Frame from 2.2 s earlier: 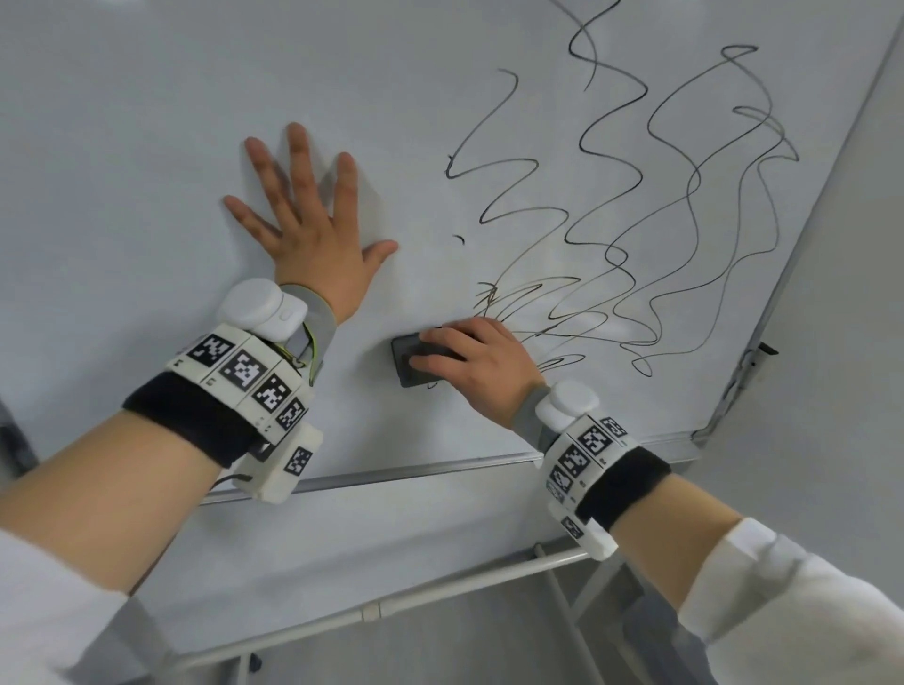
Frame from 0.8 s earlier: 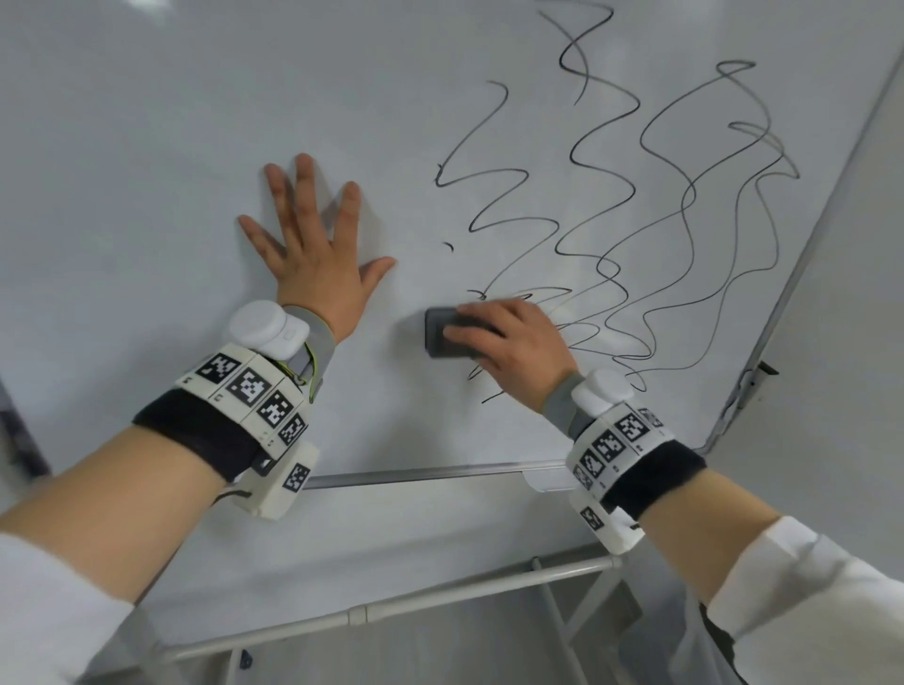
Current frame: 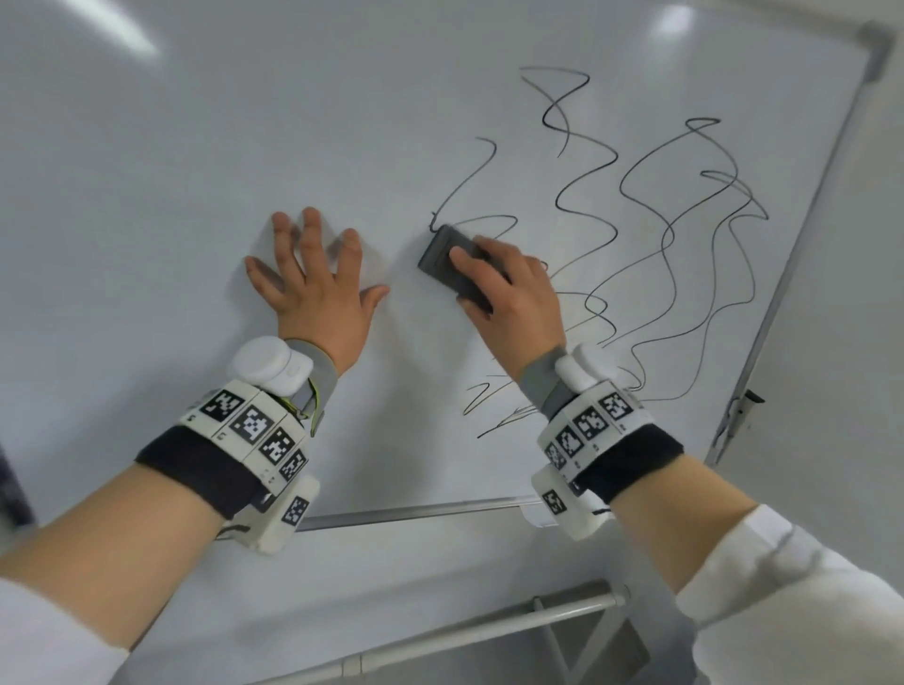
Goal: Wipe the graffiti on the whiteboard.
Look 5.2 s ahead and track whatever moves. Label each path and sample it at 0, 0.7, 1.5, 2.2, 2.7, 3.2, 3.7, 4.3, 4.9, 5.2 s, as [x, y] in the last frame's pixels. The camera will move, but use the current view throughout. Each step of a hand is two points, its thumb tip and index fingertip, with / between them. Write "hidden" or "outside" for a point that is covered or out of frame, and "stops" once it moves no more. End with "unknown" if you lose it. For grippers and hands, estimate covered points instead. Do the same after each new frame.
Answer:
dark gray whiteboard eraser: [463, 268] [437, 216] [581, 122] [549, 100] [520, 79] [565, 130] [542, 195] [528, 221] [514, 247] [528, 251]
left hand: [381, 280]/[345, 232] [391, 278]/[359, 197] [413, 247]/[405, 164] [449, 240]/[448, 171] [442, 240]/[443, 174] [436, 239]/[436, 172] [438, 241]/[436, 173] [462, 244]/[434, 172] [460, 247]/[434, 179] [459, 253]/[436, 186]
right hand: [467, 298]/[458, 254] [450, 248]/[430, 197] [565, 162]/[592, 89] [540, 141]/[560, 68] [516, 128]/[533, 50] [554, 169]/[574, 101] [536, 233]/[547, 175] [526, 259]/[536, 204] [518, 286]/[522, 232] [530, 291]/[532, 241]

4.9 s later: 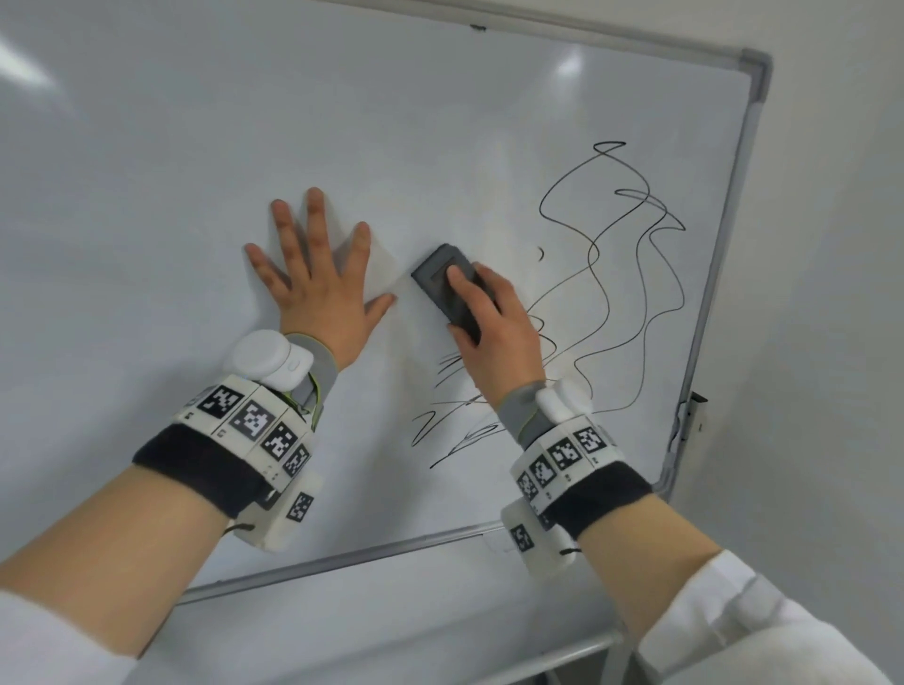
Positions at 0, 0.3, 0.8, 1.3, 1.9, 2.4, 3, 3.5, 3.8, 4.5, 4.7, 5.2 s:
dark gray whiteboard eraser: [452, 288] [469, 292] [450, 326] [440, 374] [434, 443] [439, 446] [459, 466] [485, 427] [501, 411] [508, 340] [486, 383] [484, 411]
left hand: [393, 291]/[361, 221] [394, 297]/[364, 228] [397, 320]/[372, 255] [388, 344]/[373, 285] [382, 353]/[375, 296] [381, 355]/[377, 301] [384, 363]/[382, 308] [401, 375]/[389, 320] [401, 375]/[389, 323] [421, 376]/[393, 323] [419, 374]/[391, 325] [424, 372]/[407, 308]
right hand: [461, 330]/[458, 273] [475, 334]/[471, 281] [463, 359]/[451, 317] [475, 396]/[438, 365] [464, 439]/[423, 440] [468, 444]/[428, 446] [492, 466]/[450, 465] [505, 443]/[482, 423] [518, 431]/[498, 402] [523, 375]/[509, 332] [505, 414]/[485, 377] [502, 438]/[482, 400]

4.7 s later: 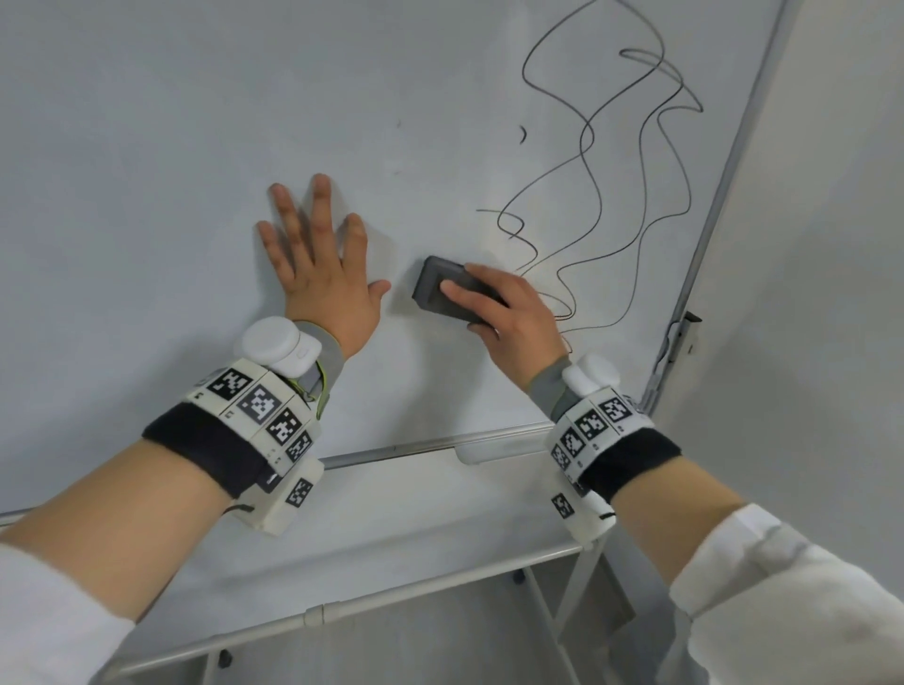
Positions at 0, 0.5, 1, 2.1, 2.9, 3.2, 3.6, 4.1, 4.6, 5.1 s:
dark gray whiteboard eraser: [456, 291] [454, 321] [481, 220] [528, 94] [540, 12] outside [645, 22] [653, 61] [625, 117] [708, 88]
left hand: [381, 278]/[348, 219] [386, 275]/[364, 198] [394, 256]/[385, 145] [417, 219]/[416, 79] [416, 199]/[415, 85] [417, 200]/[418, 88] [416, 203]/[417, 95] [417, 198]/[457, 60] stops
right hand: [478, 326]/[454, 284] [474, 352]/[450, 308] [495, 267]/[481, 205] [538, 147]/[539, 59] [542, 73]/outside [639, 24]/outside [633, 77]/outside [639, 117]/[681, 21] [618, 164]/[649, 82] [679, 130]/[743, 49]

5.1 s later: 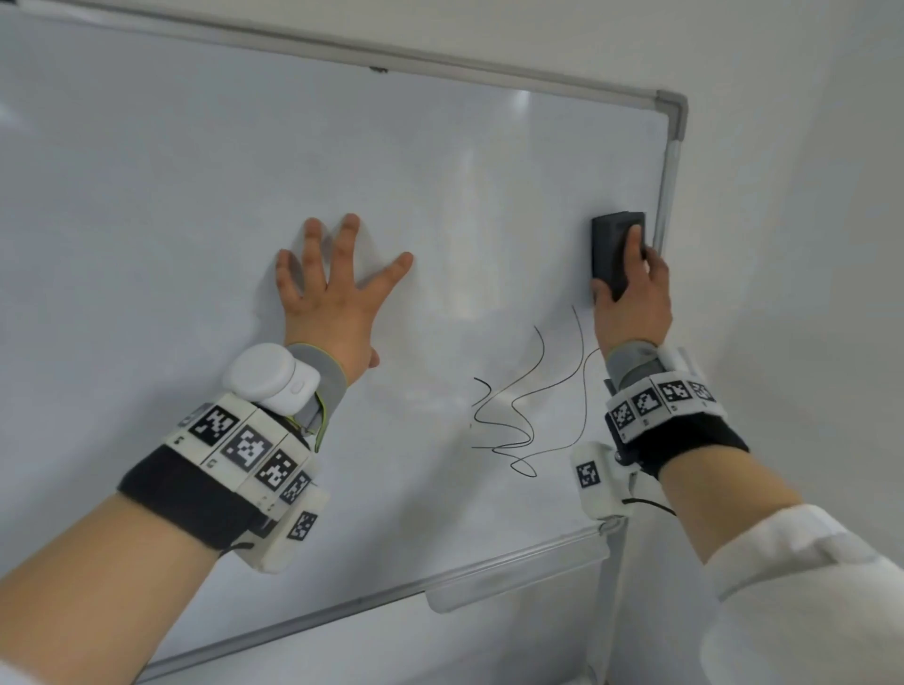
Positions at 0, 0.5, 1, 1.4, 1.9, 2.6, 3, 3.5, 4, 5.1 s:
dark gray whiteboard eraser: [617, 253] [582, 286] [521, 335] [513, 347] [507, 381] [473, 455] [508, 419] [535, 405] [532, 442] [581, 410]
left hand: [376, 352]/[406, 250] [374, 353]/[404, 249] [374, 353]/[405, 250] [379, 350]/[408, 260] [410, 387]/[416, 284] [406, 391]/[426, 308] [414, 394]/[426, 311] [425, 406]/[430, 318] [442, 429]/[441, 332] [443, 432]/[444, 338]
right hand: [601, 283]/[638, 227] [582, 322]/[600, 265] [522, 373]/[530, 315] [511, 387]/[519, 330] [500, 417]/[512, 364] [488, 487]/[471, 446] [514, 458]/[512, 412] [543, 434]/[546, 383] [554, 467]/[540, 423] [600, 432]/[591, 391]

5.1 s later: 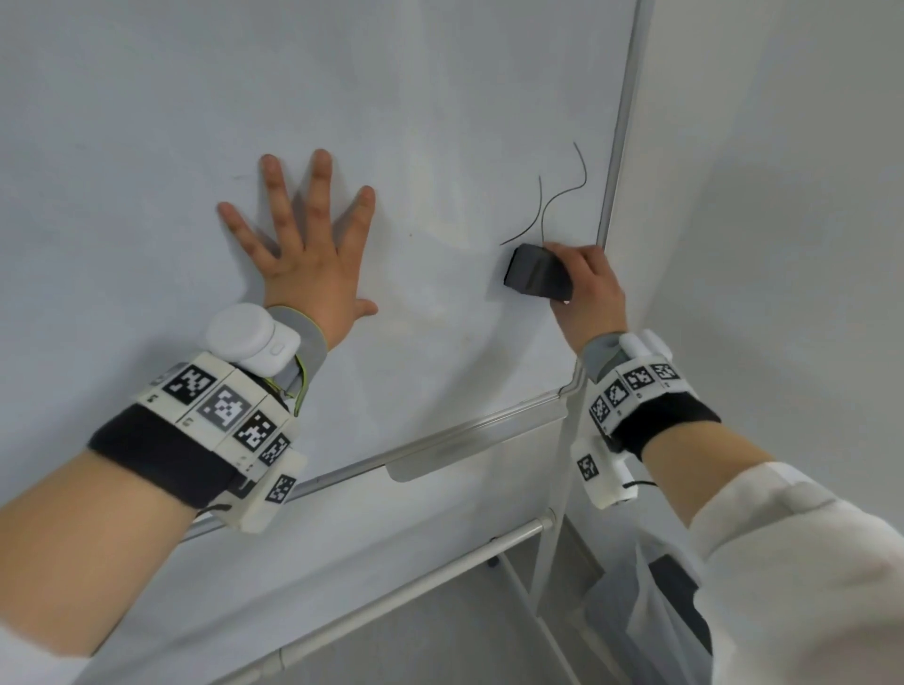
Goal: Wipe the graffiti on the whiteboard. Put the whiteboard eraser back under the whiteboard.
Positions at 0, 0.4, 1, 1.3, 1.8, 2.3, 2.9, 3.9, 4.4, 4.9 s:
dark gray whiteboard eraser: [540, 273] [541, 254] [559, 183] [489, 234] [527, 184] [592, 167] [517, 163] [424, 285] [476, 286] [463, 394]
left hand: [381, 306]/[367, 186] [381, 304]/[364, 182] [383, 304]/[364, 182] [383, 304]/[363, 183] [382, 302]/[367, 183] [379, 297]/[369, 186] [370, 291]/[369, 184] [360, 293]/[368, 184] stops
right hand: [560, 296]/[550, 250] [547, 283]/[557, 215] [549, 225]/[592, 145] [489, 271]/[525, 192] [521, 223]/[567, 141] [568, 209]/[632, 137] [505, 210]/[558, 122] [437, 322]/[432, 244] [455, 313]/[493, 266] [474, 395]/[484, 371]

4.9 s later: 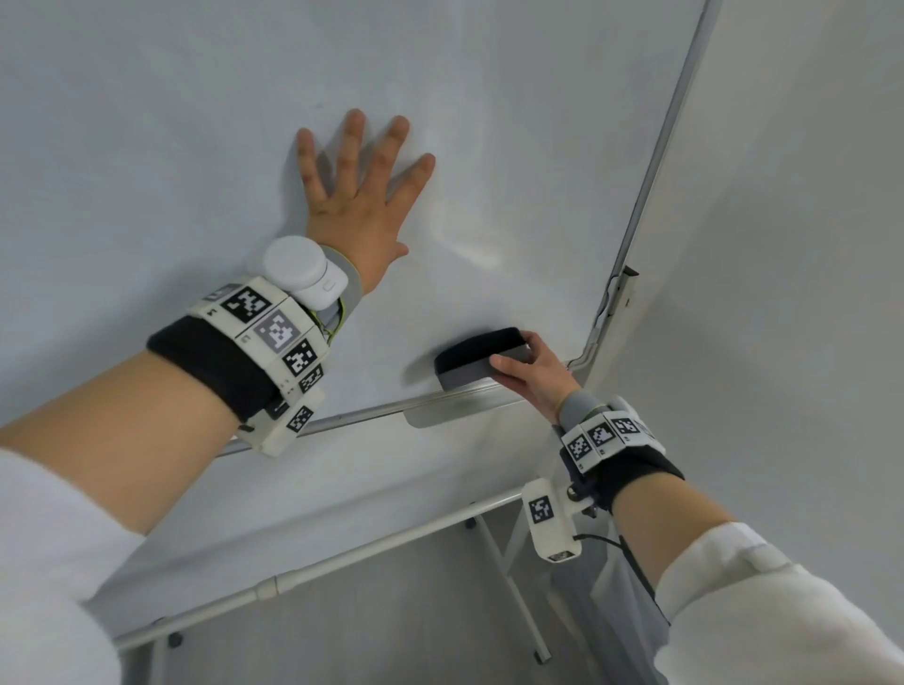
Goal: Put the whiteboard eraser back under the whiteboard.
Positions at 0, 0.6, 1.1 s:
dark gray whiteboard eraser: [482, 357] [476, 397] [472, 400]
right hand: [491, 360]/[503, 338] [492, 406]/[500, 377] [497, 397]/[515, 373]

